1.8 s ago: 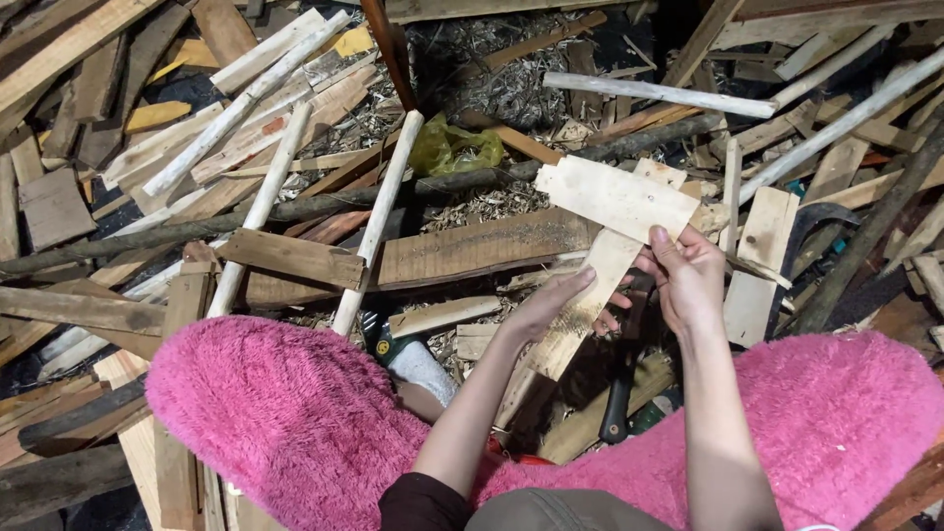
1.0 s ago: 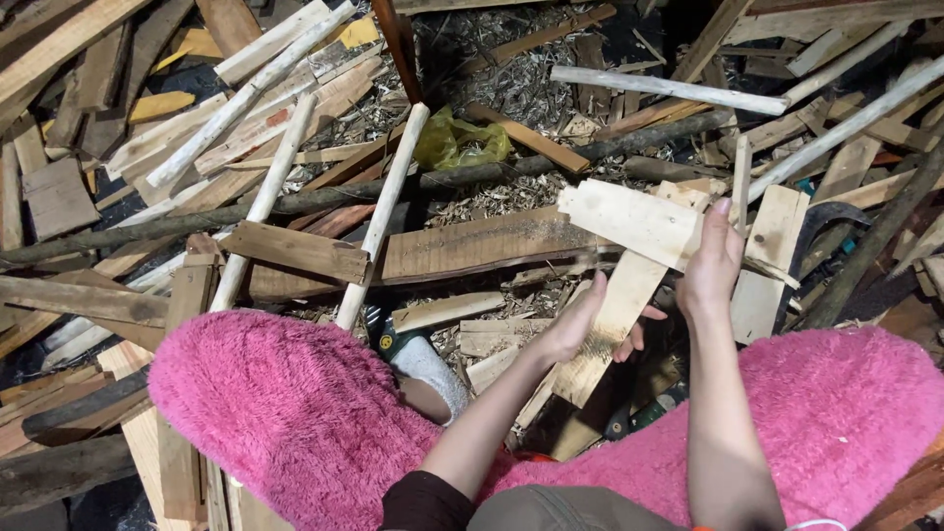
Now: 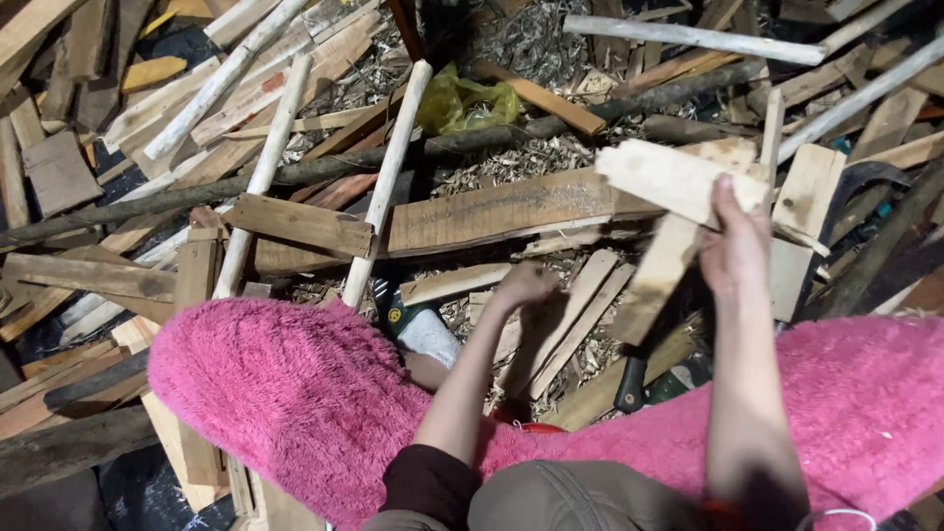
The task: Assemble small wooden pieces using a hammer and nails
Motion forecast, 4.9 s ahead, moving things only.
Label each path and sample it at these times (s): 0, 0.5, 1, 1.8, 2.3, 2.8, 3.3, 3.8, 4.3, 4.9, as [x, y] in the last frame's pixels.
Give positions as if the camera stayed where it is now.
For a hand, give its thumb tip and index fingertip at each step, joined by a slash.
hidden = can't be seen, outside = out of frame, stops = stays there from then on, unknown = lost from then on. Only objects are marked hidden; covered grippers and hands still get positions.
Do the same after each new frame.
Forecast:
short pale board with a jagged end: [681, 183] [724, 198] [757, 202] [735, 206] [686, 211] [655, 211] [654, 212] [649, 211] [645, 209] [638, 210]
long wooden slat with a dark stain: [670, 254] [708, 278] [707, 296] [696, 290] [677, 286] [656, 272] [656, 278] [647, 284] [643, 283] [638, 281]
long pale wooden slat: [558, 322] [563, 294] [603, 260] [616, 267] [612, 290] [615, 270] [622, 273] [609, 277] [607, 276] [602, 272]
left hand: [559, 275]/[556, 280] [560, 310]/[557, 304] [608, 265]/[617, 254] [597, 214]/[641, 244] [601, 242]/[620, 253] [603, 242]/[617, 255] [636, 260]/[629, 257] [633, 275]/[628, 250] [628, 278]/[625, 245] [627, 273]/[616, 244]
right hand: [728, 180]/[725, 184] [778, 199]/[764, 195] [806, 209]/[787, 193] [787, 207]/[764, 201] [746, 205]/[729, 205] [706, 207]/[695, 207] [704, 208]/[690, 207] [676, 224]/[676, 210] [652, 239]/[662, 212] [639, 257]/[653, 215]

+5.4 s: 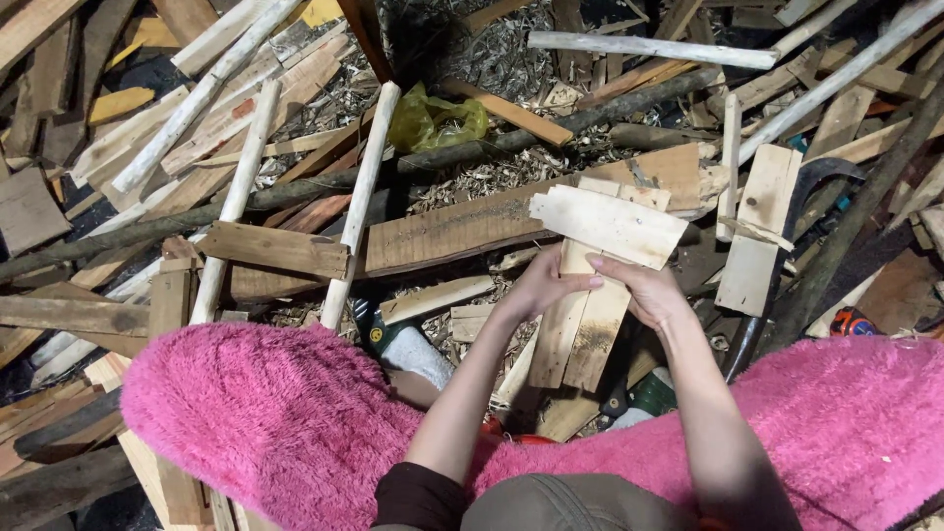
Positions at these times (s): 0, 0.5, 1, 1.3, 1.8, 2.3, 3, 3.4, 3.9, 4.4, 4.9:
short pale board with a jagged end: [608, 226] [609, 227] [643, 211] [641, 201] [616, 210] [586, 223] [592, 220] [583, 230] [569, 244] [562, 228] [559, 220]
long wooden slat with a dark stain: [608, 298] [605, 305] [623, 295] [622, 292] [601, 301] [585, 305] [593, 298] [596, 298] [593, 303] [585, 285] [584, 276]
long pale wooden slat: [569, 292] [567, 301] [582, 289] [582, 286] [560, 301] [545, 302] [552, 298] [556, 300] [562, 312] [554, 288] [555, 281]
left hand: [600, 284]/[588, 255] [585, 254]/[555, 224] [605, 331]/[591, 297] [609, 329]/[592, 296] [550, 236]/[543, 209] [530, 205]/[518, 199] [535, 208]/[526, 205] [571, 254]/[557, 243] [560, 263]/[546, 264] [559, 244]/[518, 242] [580, 261]/[560, 214]
right hand: [600, 269]/[610, 243] [599, 267]/[611, 244] [616, 240]/[616, 230] [614, 268]/[621, 250] [581, 271]/[589, 252] [568, 297]/[573, 275] [576, 294]/[580, 266] [571, 297]/[574, 271] [570, 298]/[576, 286] [569, 281]/[575, 281] [572, 277]/[576, 279]

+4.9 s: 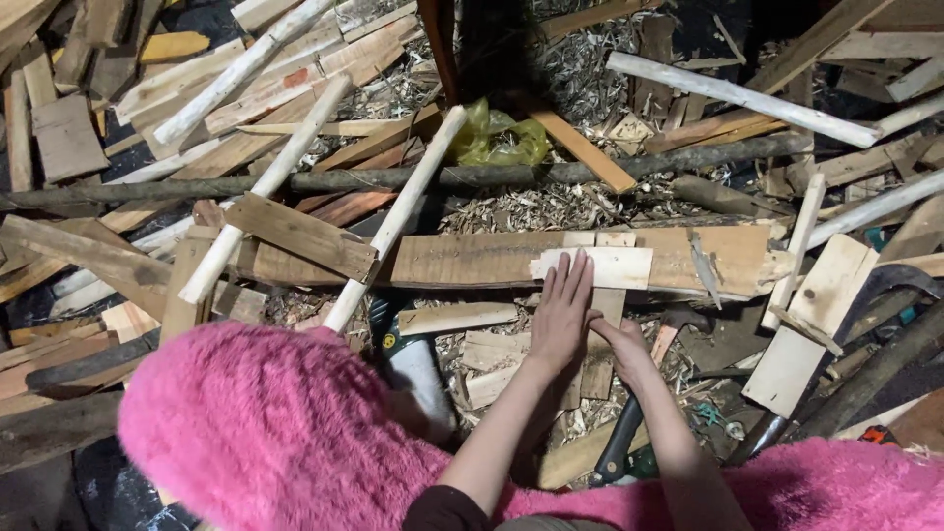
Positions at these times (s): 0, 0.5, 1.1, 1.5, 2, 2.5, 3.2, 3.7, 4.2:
long wooden slat with a dark stain: [605, 317] [612, 321] [611, 312] [608, 308] [611, 303] [609, 304] [605, 300] [608, 295] [605, 292]
left hand: [605, 313]/[595, 260] [581, 314]/[570, 315] [590, 308]/[585, 325] [588, 307]/[577, 318] [599, 322]/[587, 313] [595, 319]/[585, 312] [592, 326]/[587, 322] [585, 336]/[579, 330] [592, 337]/[589, 331]
right hand: [592, 315]/[595, 317] [595, 310]/[604, 317] [604, 291]/[615, 309] [605, 294]/[619, 307] [603, 296]/[610, 305] [595, 303]/[617, 309] [567, 310]/[585, 259] [564, 321]/[571, 266] [571, 317]/[573, 259]

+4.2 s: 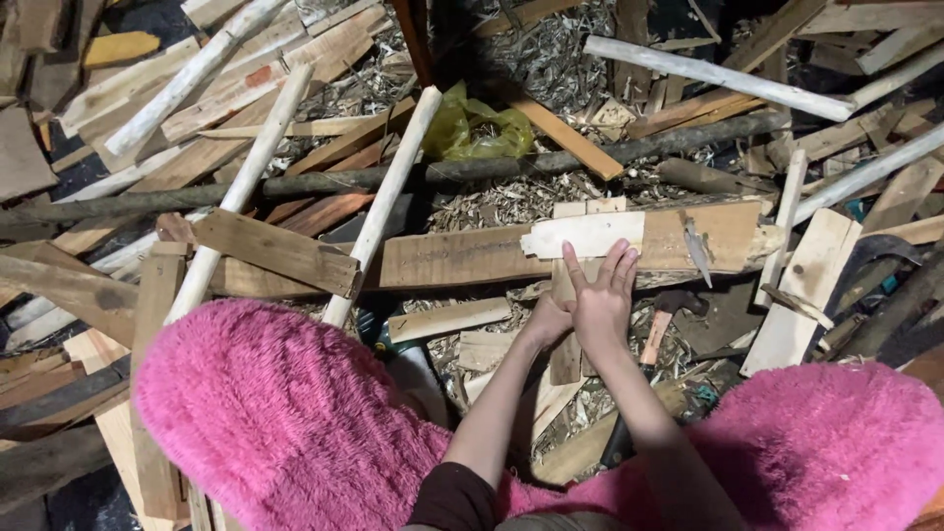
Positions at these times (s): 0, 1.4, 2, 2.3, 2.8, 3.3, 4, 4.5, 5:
left hand: [589, 322]/[586, 316] [568, 230]/[540, 212] [559, 212]/[528, 223] [496, 174]/[475, 170] [489, 139]/[487, 142] [481, 143]/[478, 144] [509, 136]/[492, 125] [527, 211]/[528, 185] [547, 235]/[544, 205]
right hand: [567, 303]/[565, 245] [558, 296]/[564, 236] [565, 307]/[582, 242] [569, 308]/[587, 244] [572, 309]/[591, 247] [571, 303]/[585, 241] [562, 305]/[579, 245] stops

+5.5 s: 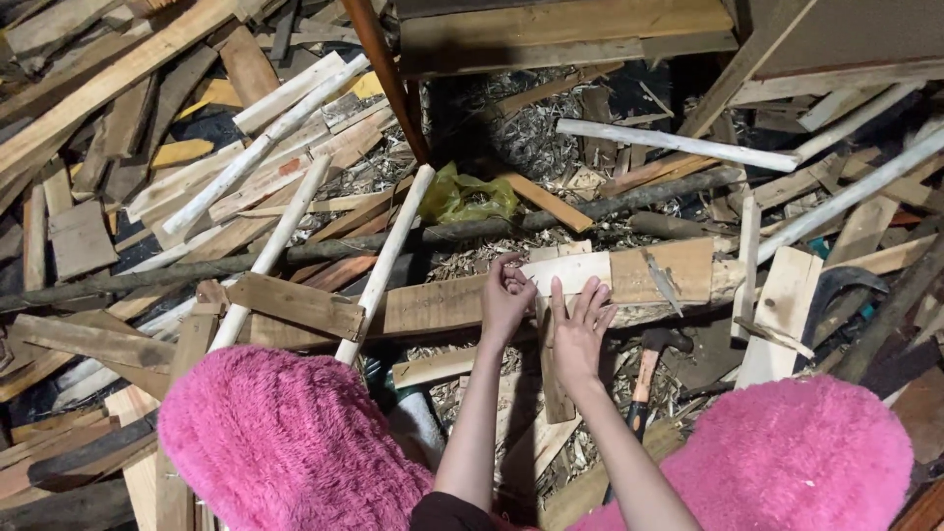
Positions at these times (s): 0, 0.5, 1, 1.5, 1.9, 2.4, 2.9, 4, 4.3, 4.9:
long wooden slat with a dark stain: [581, 305] [581, 308] [581, 308] [580, 308] [580, 309] [582, 311] [582, 312] [586, 317] [584, 335] [580, 335]
claw hammer with orange and black handle: [640, 398] [640, 398] [640, 398] [640, 398] [640, 398] [640, 398] [640, 398] [640, 398] [640, 398] [642, 417]
left hand: [532, 287]/[519, 255] [538, 280]/[527, 253] [520, 265]/[510, 260] [521, 263]/[519, 261] [521, 263]/[524, 249] [535, 272]/[527, 266] [534, 269]/[528, 265] [548, 280]/[544, 281] stops
right hand: [553, 340]/[555, 282] [556, 339]/[556, 282] [552, 342]/[557, 281] [548, 343]/[553, 282] [551, 343]/[555, 283] [549, 342]/[554, 283] [550, 341]/[554, 282] [549, 343]/[562, 282] [548, 350]/[581, 285] [622, 382]/[680, 386]

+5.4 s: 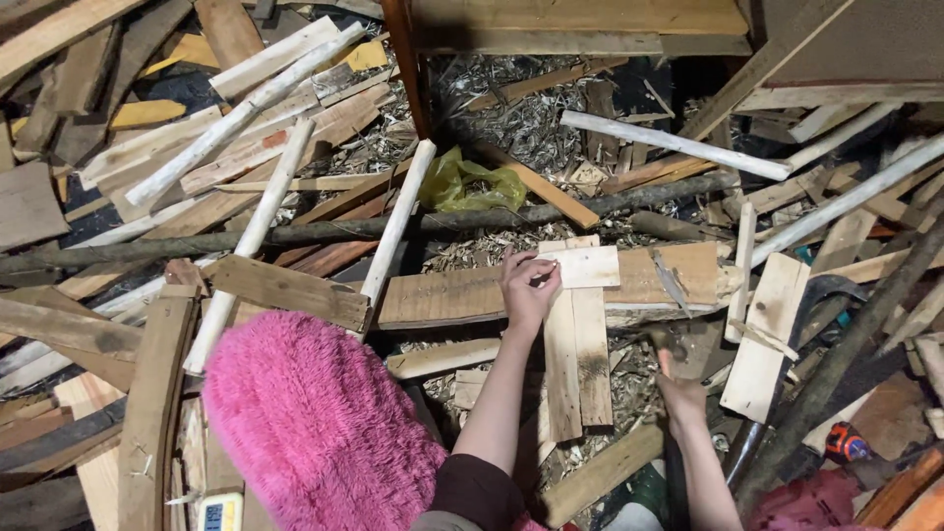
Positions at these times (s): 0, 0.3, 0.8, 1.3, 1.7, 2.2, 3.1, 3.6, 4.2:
short pale board with a jagged end: [572, 268] [576, 266] [572, 259] [573, 257] [571, 249] [577, 249] [578, 258] [575, 268] [573, 274]
claw hammer with orange and black handle: [671, 398] [714, 400] [612, 323] [587, 302] [587, 305] [596, 298] [587, 298] [623, 335] [612, 346]
right hand: [658, 383]/[659, 391] [706, 384]/[698, 377] [607, 334]/[609, 291] [584, 301]/[584, 261] [588, 306]/[587, 271] [593, 302]/[595, 266] [576, 294]/[574, 276] [612, 320]/[621, 287] [600, 336]/[603, 305]

